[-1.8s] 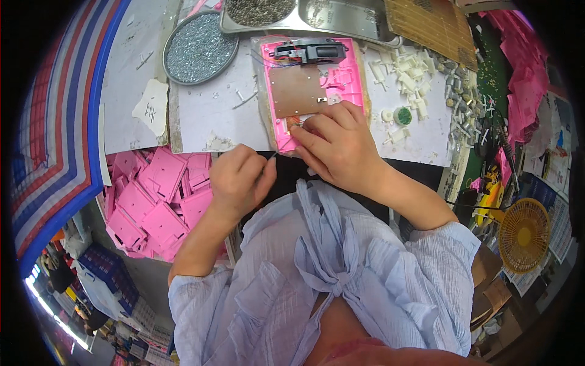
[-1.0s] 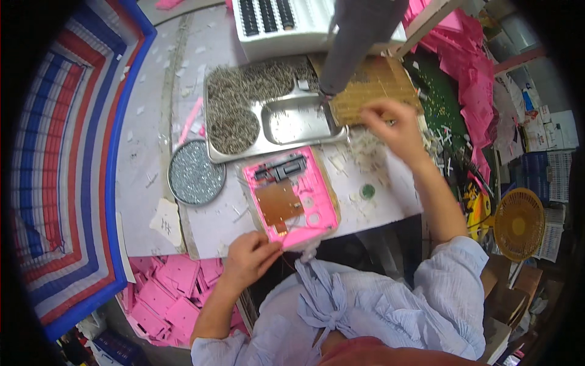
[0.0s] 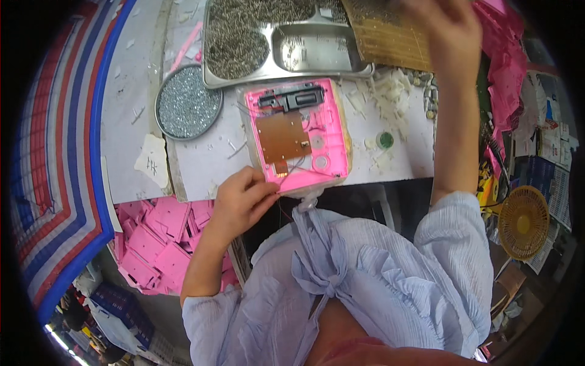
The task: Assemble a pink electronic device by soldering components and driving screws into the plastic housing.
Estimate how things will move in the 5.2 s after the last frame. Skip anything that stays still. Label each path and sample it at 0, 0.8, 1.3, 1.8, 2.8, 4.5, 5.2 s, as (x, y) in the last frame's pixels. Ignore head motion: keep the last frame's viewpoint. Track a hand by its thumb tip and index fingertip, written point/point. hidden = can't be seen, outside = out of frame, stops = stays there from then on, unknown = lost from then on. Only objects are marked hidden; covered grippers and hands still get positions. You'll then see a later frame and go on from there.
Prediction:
white plastic lever piece: hidden hidden hidden (410, 115) (371, 177) (319, 141) (331, 141)
left hand: (275, 196)/(273, 188) (276, 193)/(275, 185) (273, 141)/(274, 127) (325, 55)/(331, 51) (322, 118)/(313, 114) (302, 143)/(303, 137) (340, 148)/(335, 130)
right hand: outside (329, 166)/(327, 154) (363, 106)/(364, 95) (403, 125)/(403, 112) (371, 184)/(369, 169) (340, 154)/(337, 144) (407, 130)/(416, 117)

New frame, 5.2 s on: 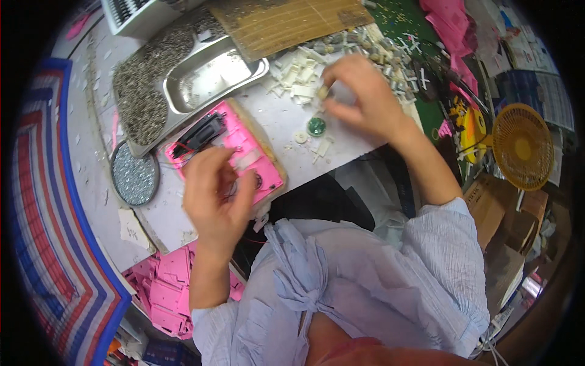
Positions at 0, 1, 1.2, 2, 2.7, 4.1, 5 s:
small gray motor: (324, 93) (347, 139) (342, 139) (339, 143) (326, 122) (275, 186) (267, 189)
left hand: (253, 165)/(238, 152) (243, 12)/(241, 9) (243, 7)/(243, 6) (258, 7)/(246, 5) (271, 53)/(261, 46) (265, 197)/(253, 188) (258, 197)/(247, 194)
right hand: (330, 105)/(331, 87) (357, 166)/(359, 143) (353, 165)/(355, 143) (348, 170)/(351, 148) (338, 131)/(326, 113) (281, 195)/(263, 160) (282, 191)/(267, 184)

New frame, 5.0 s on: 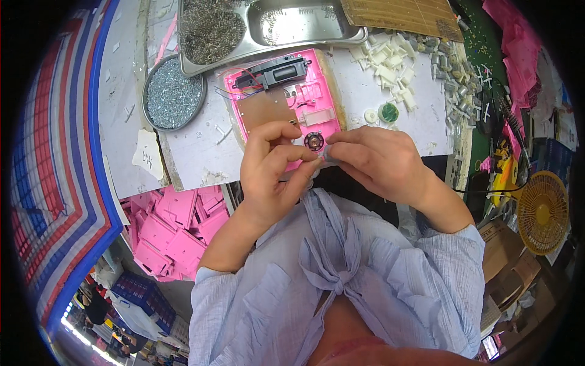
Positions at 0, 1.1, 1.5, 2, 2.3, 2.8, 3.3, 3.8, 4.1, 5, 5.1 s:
small gray motor: (330, 156) (316, 89) (314, 92) hidden hidden hidden hidden (312, 91) (319, 87) stops
black soldering iron: (516, 133) (516, 133) (516, 133) (516, 133) (516, 133) (516, 133) (516, 133) (516, 133) (519, 141) (402, 136) (388, 132)
left hand: (314, 160)/(307, 153) (260, 102)/(251, 71) (263, 131)/(264, 118) (262, 137)/(263, 119) (247, 139)/(259, 118) (232, 138)/(238, 122) (299, 98)/(301, 78) (295, 96)/(294, 90) (288, 92)/(284, 88) (304, 105)/(302, 97) (303, 106)/(302, 98)
right hand: (344, 162)/(334, 150) (320, 98)/(321, 82) (324, 93)/(322, 78) (281, 98)/(262, 93) (269, 100)/(254, 97) (279, 100)/(269, 91) (311, 93)/(312, 83) (479, 132)/(481, 126) (530, 159)/(524, 147) (395, 146)/(404, 126) (376, 143)/(382, 122)

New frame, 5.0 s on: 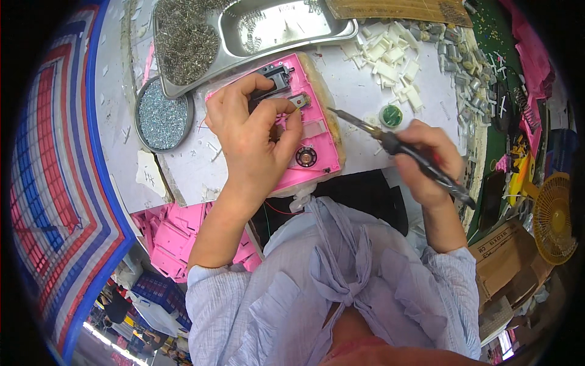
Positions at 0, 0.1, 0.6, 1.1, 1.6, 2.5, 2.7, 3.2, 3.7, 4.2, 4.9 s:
black soldering iron: (402, 149) (382, 145) (374, 140) (366, 146) (370, 146) (368, 129) (366, 128) (362, 132) (377, 135) (392, 132) (383, 132)
left hand: (292, 117)/(288, 109) (293, 117)/(288, 110) (294, 118)/(289, 111) (291, 116)/(287, 112) (292, 117)/(287, 111) (295, 112)/(292, 100) (296, 114)/(293, 100) (296, 111)/(294, 99) (297, 110)/(293, 100) (259, 126)/(234, 99) (292, 107)/(287, 103)
right hand: (397, 157)/(406, 134) (375, 155)/(380, 132) (369, 151)/(375, 128) (365, 158)/(373, 139) (367, 158)/(376, 139) (363, 144)/(373, 123) (362, 145)/(370, 124) (360, 146)/(367, 124) (374, 148)/(384, 123) (381, 145)/(391, 122) (365, 148)/(374, 126)

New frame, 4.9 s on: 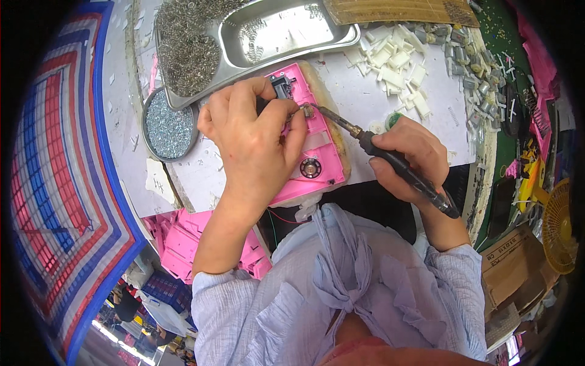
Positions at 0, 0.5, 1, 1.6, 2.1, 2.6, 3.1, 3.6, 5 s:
black soldering iron: (380, 151) (378, 150) (373, 154) (371, 153) (378, 156) (392, 146) (352, 101) (274, 83) (334, 150)
left hand: (295, 117)/(290, 114) (295, 119)/(292, 115) (297, 117)/(291, 115) (297, 116)/(292, 115) (297, 115)/(292, 112) (235, 148)/(218, 123) (254, 118)/(252, 112) (258, 119)/(262, 114) (262, 121)/(254, 129)
right hand: (369, 159)/(377, 137) (365, 159)/(373, 138) (362, 159)/(366, 145) (357, 157)/(358, 146) (368, 159)/(369, 150) (384, 148)/(390, 135) (330, 134)/(329, 82) (260, 109)/(229, 57) (332, 151)/(321, 141)

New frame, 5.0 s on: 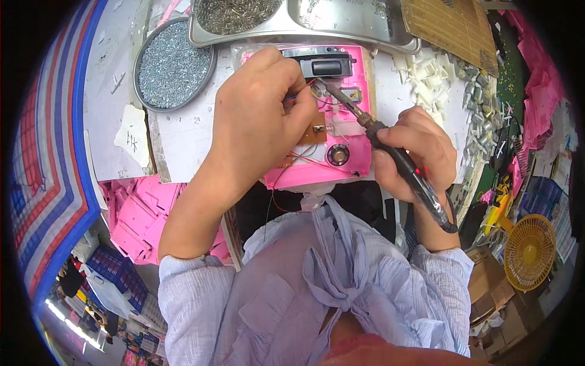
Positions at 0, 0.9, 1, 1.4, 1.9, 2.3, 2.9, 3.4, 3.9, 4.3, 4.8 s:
black soldering iron: (385, 143) (392, 148) (392, 147) (382, 140) (382, 136) (384, 137) (412, 148) (439, 149) (443, 151) (422, 183) (410, 179)
left hand: (303, 90)/(293, 96) (301, 89)/(290, 94) (300, 88)/(290, 93) (303, 88)/(291, 93) (305, 88)/(294, 91) (306, 87)/(297, 92) (304, 87)/(293, 92) (337, 119)/(348, 112) (326, 136)/(336, 127) (320, 144)/(329, 136) (317, 145)/(328, 136)
right hand: (374, 143)/(383, 131) (378, 152)/(391, 132) (378, 149)/(391, 129) (369, 142)/(378, 124) (369, 139)/(380, 119) (370, 142)/(382, 122) (399, 152)/(416, 132) (429, 152)/(447, 135) (431, 151)/(449, 135) (414, 186)/(419, 167) (400, 182)/(402, 166)

